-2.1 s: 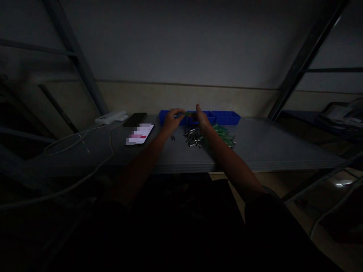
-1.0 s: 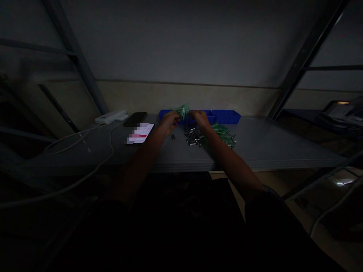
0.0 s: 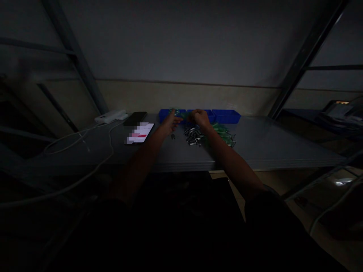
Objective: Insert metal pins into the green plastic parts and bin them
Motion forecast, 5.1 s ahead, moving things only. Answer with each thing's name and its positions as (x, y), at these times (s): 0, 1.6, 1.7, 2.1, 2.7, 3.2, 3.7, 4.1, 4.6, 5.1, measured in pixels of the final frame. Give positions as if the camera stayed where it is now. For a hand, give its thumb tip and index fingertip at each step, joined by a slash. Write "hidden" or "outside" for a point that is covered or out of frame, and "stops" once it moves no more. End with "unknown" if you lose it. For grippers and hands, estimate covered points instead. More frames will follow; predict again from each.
small green plastic part: (184, 116) (191, 115) (191, 112) (181, 112) (185, 110) (184, 114) (183, 109) (179, 111) (189, 113) (187, 113)
left hand: (176, 108)/(182, 119) (189, 121)/(190, 120) (188, 117)/(188, 120) (175, 106)/(181, 118) (181, 114)/(181, 112) (175, 115)/(179, 113) unknown

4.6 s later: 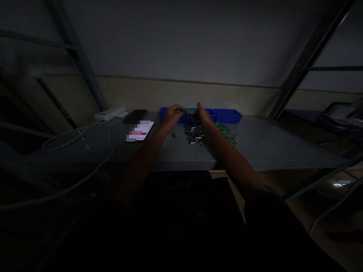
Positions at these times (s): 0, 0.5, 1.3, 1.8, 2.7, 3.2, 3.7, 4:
right hand: (192, 103)/(192, 115) (192, 110)/(194, 112) (196, 110)/(196, 110) (192, 110)/(191, 111) (194, 115)/(195, 110) (192, 114)/(197, 111) (195, 110)/(196, 113) (192, 108)/(195, 114)

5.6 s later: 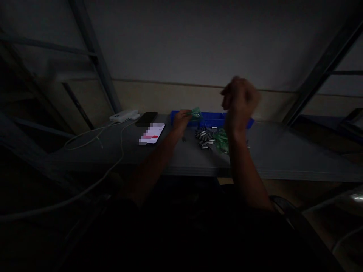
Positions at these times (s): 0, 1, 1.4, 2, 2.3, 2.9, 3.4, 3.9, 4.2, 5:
left hand: (192, 116)/(192, 112) (189, 108)/(194, 119) (191, 115)/(193, 117) (190, 119)/(195, 117) (192, 117)/(193, 118) (190, 110)/(193, 115) (190, 117)/(192, 113) (190, 119)/(195, 115) (193, 115)/(195, 118) (187, 116)/(187, 118)
right hand: (220, 84)/(209, 96) (206, 115)/(205, 114) (207, 116)/(201, 116) (202, 112)/(203, 119) (201, 115)/(202, 118) (202, 119)/(196, 117) (201, 116)/(200, 119) (202, 113)/(202, 118) (202, 114)/(202, 117) (205, 116)/(203, 116)

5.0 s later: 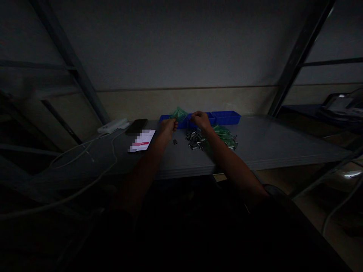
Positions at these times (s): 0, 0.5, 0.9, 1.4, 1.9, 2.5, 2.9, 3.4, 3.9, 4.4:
small green plastic part: hidden hidden hidden hidden hidden (194, 124) (188, 118) (185, 119) (186, 120) (183, 120)
left hand: (176, 120)/(176, 121) (176, 110)/(179, 114) (195, 135)/(195, 136) (194, 136)/(195, 135) (193, 136)/(194, 136) (193, 132)/(193, 134) (186, 120)/(186, 122) (181, 118)/(182, 119) (184, 119)/(184, 119) (178, 113)/(182, 122)
right hand: (193, 118)/(191, 117) (194, 116)/(191, 117) (194, 129)/(195, 127) (204, 122)/(204, 119) unknown

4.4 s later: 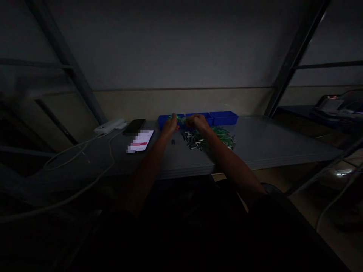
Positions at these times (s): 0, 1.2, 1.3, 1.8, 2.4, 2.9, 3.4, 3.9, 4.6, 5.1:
small green plastic part: (181, 120) (190, 118) (190, 118) (186, 114) (182, 119) (187, 117) (188, 117) (182, 119) (182, 115) (184, 116)
left hand: (176, 113)/(180, 122) (186, 119)/(188, 119) (186, 119)/(188, 119) (183, 119)/(186, 120) (178, 114)/(181, 120) (183, 119)/(187, 116) (181, 124)/(188, 120) (178, 115)/(180, 121) (178, 121)/(180, 117) (178, 123)/(182, 121)
right hand: (188, 119)/(189, 120) (194, 110)/(190, 120) (194, 112)/(191, 119) (191, 117)/(192, 120) (190, 121)/(185, 119) (190, 109)/(188, 120) (190, 114)/(189, 121) (186, 123)/(182, 120) (181, 116)/(181, 122) (185, 116)/(188, 124)

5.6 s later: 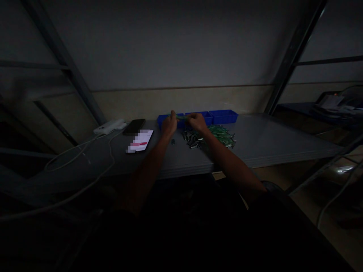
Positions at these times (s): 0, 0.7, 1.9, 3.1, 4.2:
small green plastic part: (181, 118) (184, 114) (183, 115) (186, 111) (180, 117)
left hand: (174, 112)/(179, 122) (179, 115)/(181, 114) (177, 110)/(183, 120) (181, 120)/(185, 117) (175, 112)/(180, 119)
right hand: (188, 120)/(185, 120) (189, 108)/(186, 116) (190, 115)/(186, 120) (190, 112)/(188, 116) (185, 122)/(181, 119)

